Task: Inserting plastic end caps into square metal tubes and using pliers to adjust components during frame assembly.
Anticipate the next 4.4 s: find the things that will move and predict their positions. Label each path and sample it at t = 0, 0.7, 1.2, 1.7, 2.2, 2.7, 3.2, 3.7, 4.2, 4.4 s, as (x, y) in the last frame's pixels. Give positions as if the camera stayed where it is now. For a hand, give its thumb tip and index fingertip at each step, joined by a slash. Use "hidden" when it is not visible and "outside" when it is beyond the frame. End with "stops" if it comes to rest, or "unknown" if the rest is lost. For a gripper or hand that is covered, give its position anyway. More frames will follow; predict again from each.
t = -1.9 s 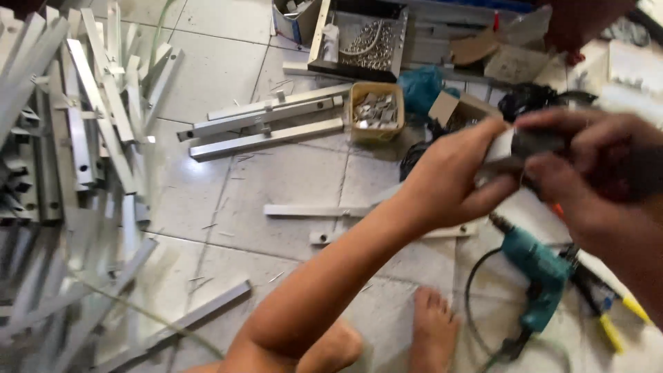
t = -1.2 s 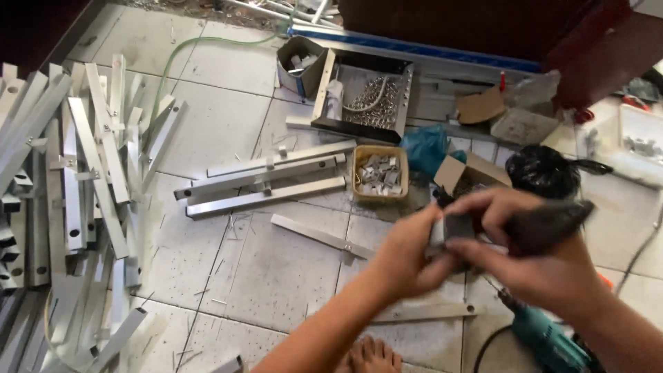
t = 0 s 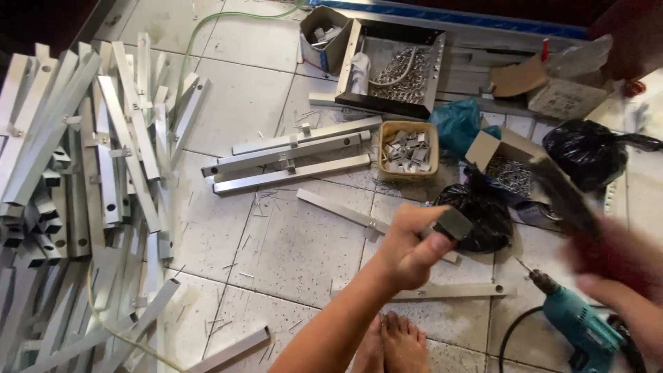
red-handled pliers: (582, 223) (482, 240) (466, 241) (488, 203) (435, 202) (495, 199) (626, 248) (602, 197) (574, 199) (535, 217)
square metal tube with bracket: (433, 233) (442, 256) (434, 257) (300, 228) (296, 250) (360, 243) (420, 257) (426, 253) (407, 265) (395, 264)
dark plastic end cap: (453, 224) hidden hidden (208, 211) (221, 244) (283, 257) hidden hidden hidden hidden
dark plastic end cap: hidden hidden hidden hidden hidden hidden (491, 255) (470, 245) (448, 258) (432, 257)
left hand: (450, 241)/(443, 252) (483, 273)/(473, 266) (473, 271)/(457, 265) (240, 205)/(234, 203) (308, 242)/(297, 228) (423, 243)/(427, 220) (462, 263)/(463, 233) (451, 265)/(447, 234) (447, 271)/(436, 245) (430, 273)/(419, 248)
right hand: (589, 290)/(586, 221) (538, 260)/(522, 237) (514, 257)/(513, 231) (507, 227)/(501, 213) (463, 205)/(456, 200) (464, 217)/(462, 204) (490, 278)/(536, 241) (481, 268)/(517, 234) (466, 281)/(489, 233) (450, 275)/(457, 238)

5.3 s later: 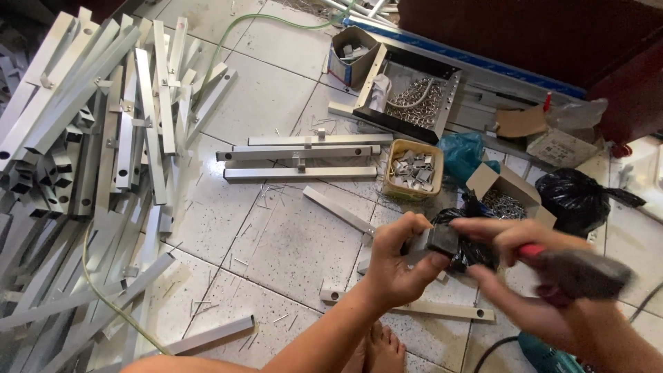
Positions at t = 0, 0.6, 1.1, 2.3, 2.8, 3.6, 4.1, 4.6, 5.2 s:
red-handled pliers: (568, 271) (553, 236) (492, 232) (480, 242) (439, 236) (434, 227) (433, 233) (524, 221) (472, 243)
square metal tube with bracket: (412, 249) (413, 250) (420, 262) (291, 151) stops
square metal tube with bracket: (365, 226) (365, 226) (365, 226) (365, 226) (376, 235) (380, 245) (386, 240) (414, 243) (406, 257)
dark plastic end cap: (443, 240) (441, 241) (443, 264) (206, 145) (206, 156) stops
left hand: (445, 258)/(436, 248) (449, 269)/(436, 252) (471, 268)/(461, 261) (344, 155)/(351, 137) (401, 250)/(405, 240) (376, 251)/(368, 228) (404, 249)/(400, 224) (464, 254)/(462, 234) (468, 275)/(472, 254)
right hand: (480, 290)/(502, 269) (524, 262)/(519, 240) (529, 276)/(512, 243) (498, 270)/(502, 253) (461, 243)/(464, 234) (451, 240)/(451, 226) (455, 242)/(455, 230) (488, 265)/(481, 231) (504, 286)/(491, 257)

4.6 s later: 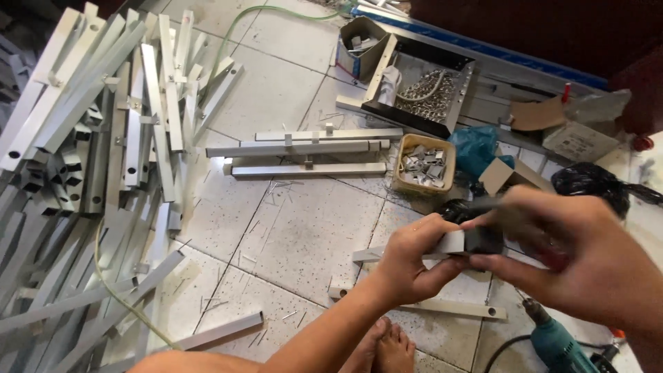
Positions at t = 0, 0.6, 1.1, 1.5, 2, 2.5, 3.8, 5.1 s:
red-handled pliers: (528, 230) (474, 251) (516, 248) (487, 247) (505, 236) (463, 222) (438, 227) (427, 283)
square metal tube with bracket: (414, 249) (403, 263) (400, 257) (393, 264) (392, 238) (392, 251) (321, 225) (375, 266)
dark plastic end cap: (484, 240) (474, 245) (466, 249) (451, 239) (431, 225) (420, 236) (237, 210) (320, 268)
left hand: (465, 262)/(464, 241) (469, 284)/(474, 262) (454, 272)/(451, 251) (447, 274)/(446, 262) (427, 241)/(430, 243) (439, 263)/(442, 243) (318, 228)/(291, 217) (446, 265)/(445, 237)
right hand: (489, 274)/(484, 239) (506, 296)/(493, 266) (465, 284)/(476, 262) (462, 282)/(466, 245) (506, 270)/(508, 245) (506, 251)/(489, 236) (466, 235)/(464, 226) (465, 295)/(444, 244)

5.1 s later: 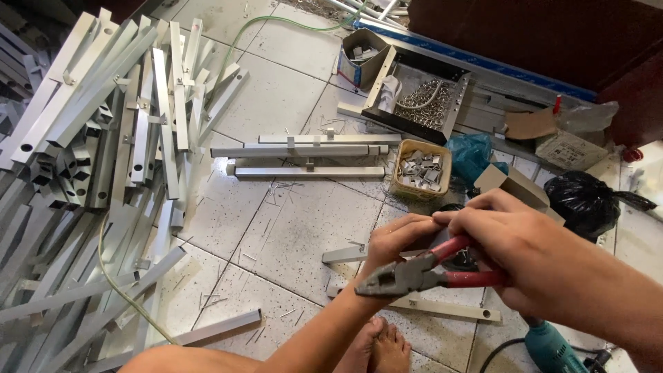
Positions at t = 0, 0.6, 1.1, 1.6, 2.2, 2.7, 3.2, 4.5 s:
red-handled pliers: (427, 273) (431, 256) (435, 226) (462, 227) (490, 199) (466, 218) (503, 200) (467, 202)
square metal tube with bracket: (378, 250) (380, 251) (386, 240) (369, 235) (386, 234) (396, 237) (409, 207) (291, 177)
square metal tube with two holes: (416, 304) (416, 304) (416, 304) (416, 304) (416, 304) (416, 304) (416, 304) (419, 278)
dark plastic end cap: (323, 258) (332, 258) (336, 243) hidden hidden hidden hidden hidden
dark plastic end cap: hidden hidden hidden hidden (427, 222) (422, 209) (418, 198) (212, 176)
left hand: (445, 255)/(445, 227) (449, 258)/(454, 228) (447, 252)/(447, 224) (416, 233)/(411, 217) (438, 246)/(430, 223) (438, 244)/(437, 231) (433, 212)/(431, 198) (362, 276)/(355, 257)
right hand: (464, 283)/(444, 235) (493, 272)/(471, 237) (475, 260)/(461, 217) (494, 257)/(495, 234) (512, 246)/(504, 210) (499, 261)/(488, 228) (514, 240)/(516, 215) (473, 227)/(481, 210)

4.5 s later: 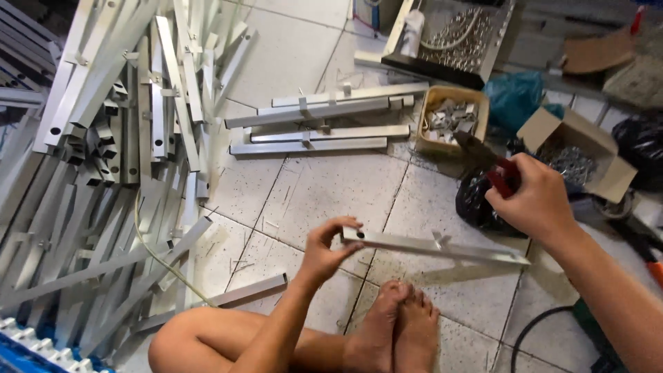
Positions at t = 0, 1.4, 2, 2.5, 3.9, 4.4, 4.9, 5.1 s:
red-handled pliers: (487, 164) (428, 238) (436, 232) (490, 228) (451, 212) (462, 194) (454, 196) (469, 189)
square metal tube with two holes: (435, 247) (378, 240) (372, 239) (362, 227) (385, 226) (298, 195) (321, 178) (318, 180)
dark plastic end cap: hidden hidden hidden (397, 210) hidden (209, 180) (244, 175) (241, 175)
left hand: (364, 249)/(358, 230) (432, 252)/(433, 218) (424, 254)/(422, 223) (390, 234)/(406, 221) (412, 237)/(398, 231) (254, 183)/(240, 190) (379, 203)/(378, 175) (388, 195)/(395, 178)
right hand: (494, 192)/(505, 172) (493, 271)/(443, 216) (478, 280)/(446, 209) (505, 257)/(501, 220) (500, 252)/(506, 225) (486, 211)/(486, 199) (472, 212)/(476, 199) (483, 211)/(492, 196)

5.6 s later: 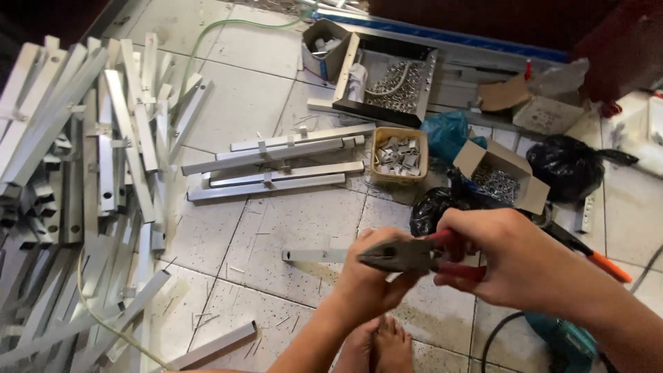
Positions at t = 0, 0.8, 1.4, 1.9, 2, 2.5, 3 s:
red-handled pliers: (420, 256) (474, 258) (449, 259) (414, 242) (431, 234) (440, 222) (405, 222)
square metal tube with two holes: (337, 255) (355, 268) (360, 273) (347, 267) (347, 266) (334, 254) (338, 250)
dark plastic end cap: (283, 255) (291, 272) (300, 279) (287, 279) (284, 281) (277, 283) hidden
dark plastic end cap: hidden (441, 258) (424, 254) (410, 251) (406, 250) (375, 230) (364, 237)
left hand: (422, 266)/(430, 249) (434, 279)/(432, 258) (433, 289)/(429, 261) (403, 274)/(395, 245) (405, 272)/(389, 246) (374, 256)/(364, 230) (364, 259)/(358, 232)
right hand: (445, 283)/(446, 254) (448, 285)/(450, 249) (475, 297)/(454, 265) (438, 280)/(424, 240) (422, 276)/(430, 238) (458, 268)/(454, 237) (452, 257)/(438, 224)

